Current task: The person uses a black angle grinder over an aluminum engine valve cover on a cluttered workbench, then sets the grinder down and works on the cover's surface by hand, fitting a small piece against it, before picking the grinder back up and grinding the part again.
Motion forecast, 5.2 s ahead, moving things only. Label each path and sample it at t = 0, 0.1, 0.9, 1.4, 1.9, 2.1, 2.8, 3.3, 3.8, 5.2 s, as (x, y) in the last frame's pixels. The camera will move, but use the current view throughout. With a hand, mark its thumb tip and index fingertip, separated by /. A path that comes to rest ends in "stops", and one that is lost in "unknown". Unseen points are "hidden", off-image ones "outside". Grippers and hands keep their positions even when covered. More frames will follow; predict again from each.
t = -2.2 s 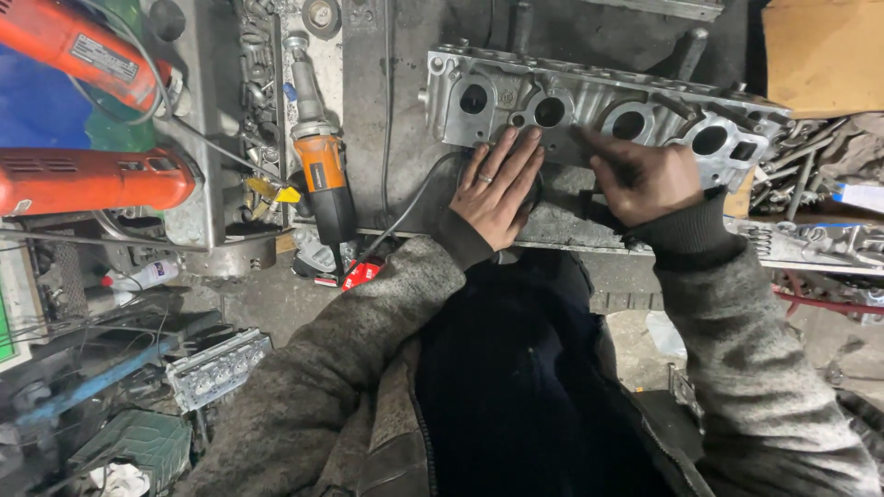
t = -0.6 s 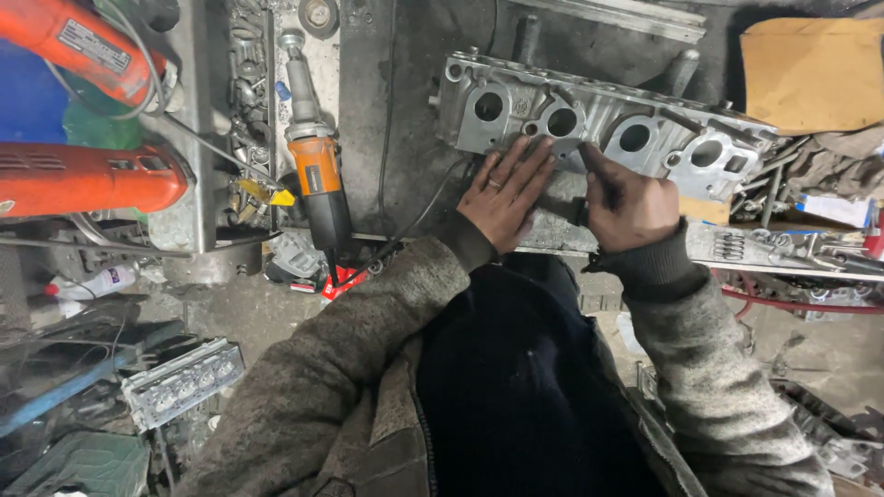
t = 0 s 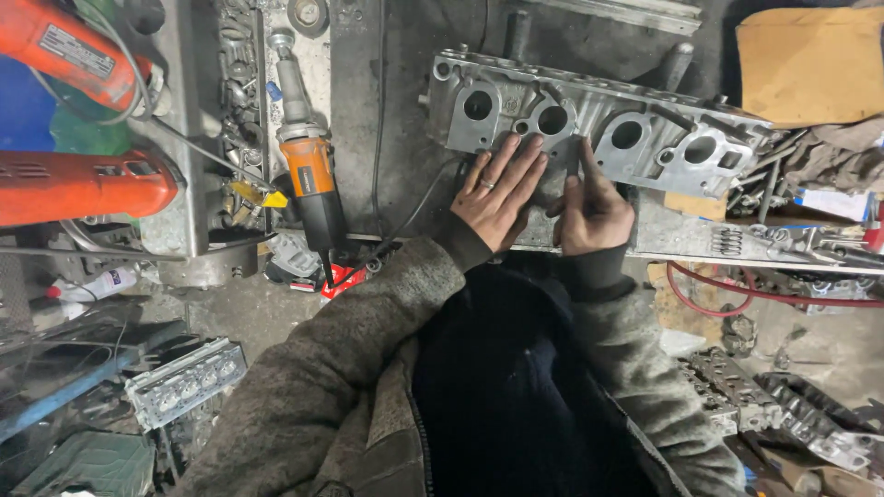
thin flat metal file: (561, 160) (559, 162) (576, 169) (680, 151) (766, 20) (767, 1) (743, 14) (783, 9) outside (735, 7)
left hand: (521, 209)/(543, 159) (520, 207)/(543, 159) (534, 211)/(554, 155) (621, 168)/(615, 154) (726, 67)/(707, 11) (752, 69)/(765, 5) (695, 64)/(672, 13) (739, 60)/(691, 3) (734, 67)/(667, 23) (701, 95)/(648, 32)
right hand: (573, 180)/(586, 145) (568, 180)/(587, 143) (572, 189)/(597, 162) (746, 159)/(740, 135) outside/(773, 3) outside outside/(749, 14) outside/(796, 20) outside/(774, 1) outside/(726, 15)

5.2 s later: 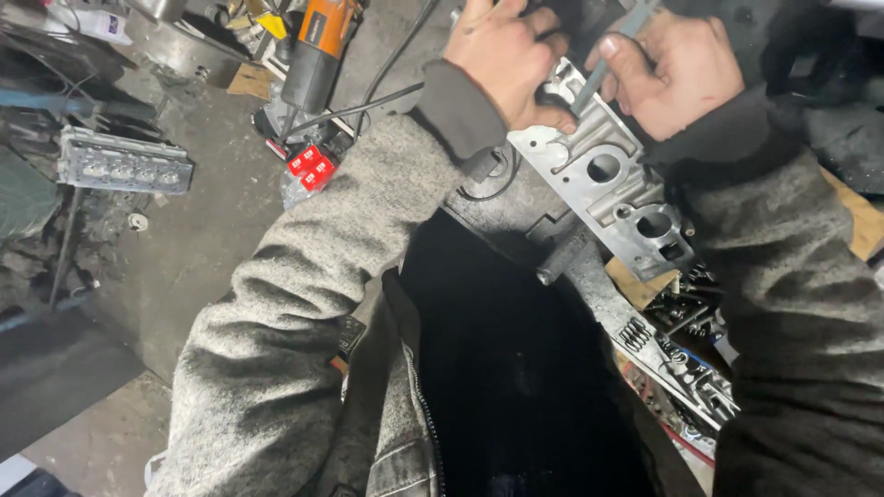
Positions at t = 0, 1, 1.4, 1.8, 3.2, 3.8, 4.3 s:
thin flat metal file: (610, 55) (602, 52) (588, 79) (586, 77) (596, 70) (592, 73) (608, 85)
right hand: (608, 43)/(605, 62) (589, 47)/(599, 69) (580, 55)/(594, 89) (581, 51)/(590, 72) (586, 50)/(587, 67) (583, 51)/(585, 65) (603, 58)/(597, 74)

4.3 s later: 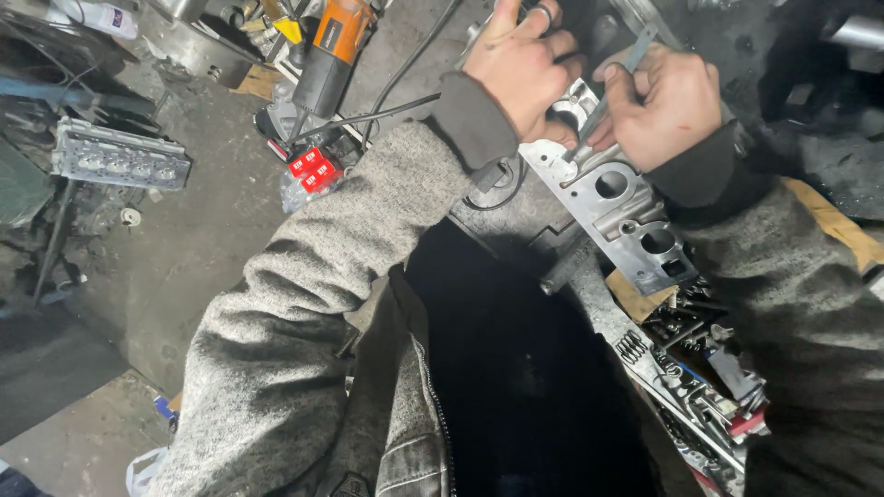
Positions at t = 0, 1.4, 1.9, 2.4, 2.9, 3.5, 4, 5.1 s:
aluminum engine cylinder head: (590, 157) (590, 157) (590, 157) (624, 182) (593, 181) (600, 184) (604, 164) (610, 155)
thin flat metal file: (609, 94) (627, 99) (780, 115) (721, 173) (675, 270) (673, 354) (709, 333) hidden
left hand: (567, 142)/(575, 62) (568, 143)/(582, 74) (551, 218)/(579, 166) (612, 141)/(593, 103) (503, 224)/(512, 202) (429, 158)/(430, 150) (521, 13)/(505, 52) outside/(535, 45)
right hand: (605, 68)/(599, 83) (630, 71)/(617, 80) (819, 93)/(779, 102) (772, 149)/(734, 146) (718, 254)/(682, 254) (735, 345)/(685, 343) (727, 326)/(706, 307) (781, 290)/(755, 283)

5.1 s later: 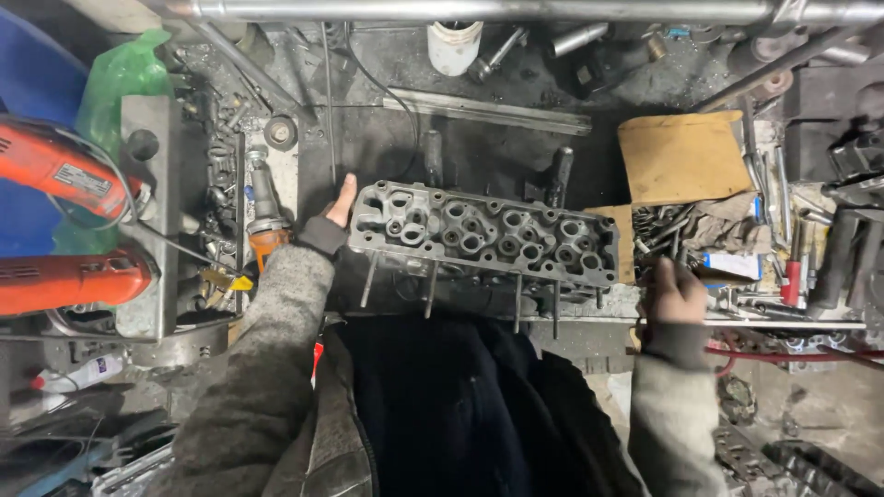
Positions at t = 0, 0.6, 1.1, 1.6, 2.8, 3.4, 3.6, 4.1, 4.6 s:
aluminum engine cylinder head: (483, 235) (490, 239) (496, 183) (487, 159) (523, 247) (533, 260) (508, 264) stops
orange and black corded grinder: (271, 244) (271, 244) (271, 244) (271, 244) (271, 244) (271, 244) (271, 244) (271, 244) (297, 254)
left hand: (351, 181)/(372, 204) (368, 195)/(373, 201) (351, 142)/(385, 144) (324, 122)/(371, 119) (364, 215)/(379, 206) (379, 380)/(390, 392) (383, 405)/(383, 397) (350, 404)/(342, 393) (262, 328)/(240, 314)
right hand: (672, 263)/(652, 267) (630, 221)/(621, 221) (659, 147)/(635, 156) (692, 151)/(672, 132) (678, 223)/(648, 235) (613, 304)/(621, 277) (613, 303)/(618, 278) (592, 376)/(658, 369) (315, 427)/(302, 432)

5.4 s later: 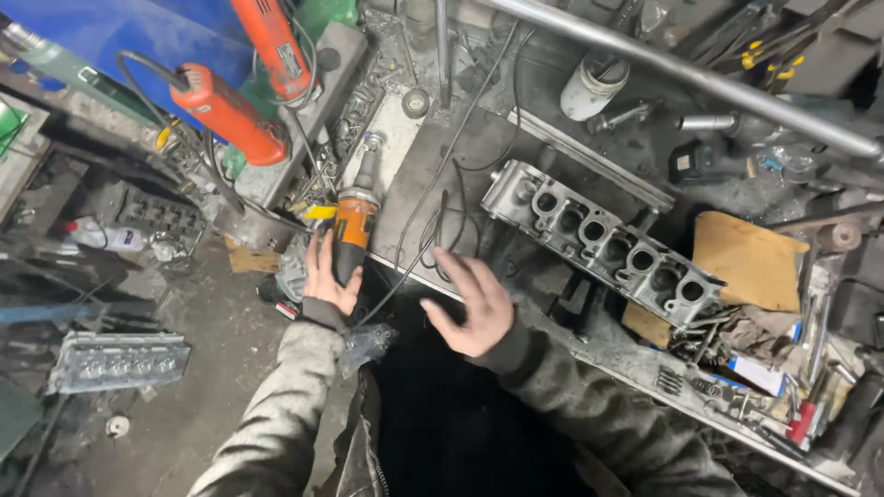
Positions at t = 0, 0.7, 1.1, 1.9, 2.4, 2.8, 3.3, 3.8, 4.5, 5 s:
orange and black corded grinder: (355, 222) (409, 348) (628, 217) outside (854, 276) (853, 261) (835, 266) (862, 300) (810, 307) (808, 283)
left hand: (360, 271)/(330, 232) outside/(471, 468) (784, 394)/(812, 257) outside (878, 383)/outside outside (867, 375)/outside outside (837, 410)/outside (833, 391)/outside
right hand: (423, 302)/(436, 253) (461, 380)/(461, 311) (653, 312)/(719, 239) outside (830, 298)/(824, 247) (840, 283)/(814, 244) (842, 301)/(807, 241) (832, 315)/(822, 265) (827, 332)/(804, 267) (806, 335)/(794, 277)

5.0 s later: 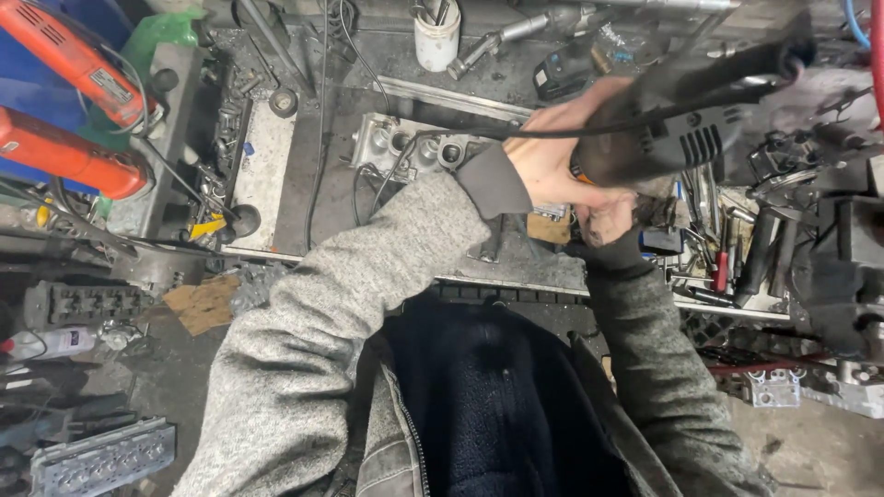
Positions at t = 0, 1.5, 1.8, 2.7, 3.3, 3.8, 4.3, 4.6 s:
orange and black corded grinder: (631, 141) (660, 139) (635, 155) (603, 88) (598, 88) (549, 113) (612, 118) (580, 107)
left hand: (620, 203)/(640, 85) (657, 198)/(669, 75) (630, 212)/(642, 92) (606, 157)/(583, 15) (595, 151)/(569, 19) (554, 175)/(532, 48) (605, 181)/(598, 63) (587, 173)/(572, 43)
right hand: (627, 179)/(609, 137) (641, 173)/(637, 139) (636, 176)/(608, 140) (606, 156)/(593, 151) (584, 153)/(583, 145) (544, 146)/(539, 118) (589, 166)/(589, 124) (574, 172)/(563, 158)

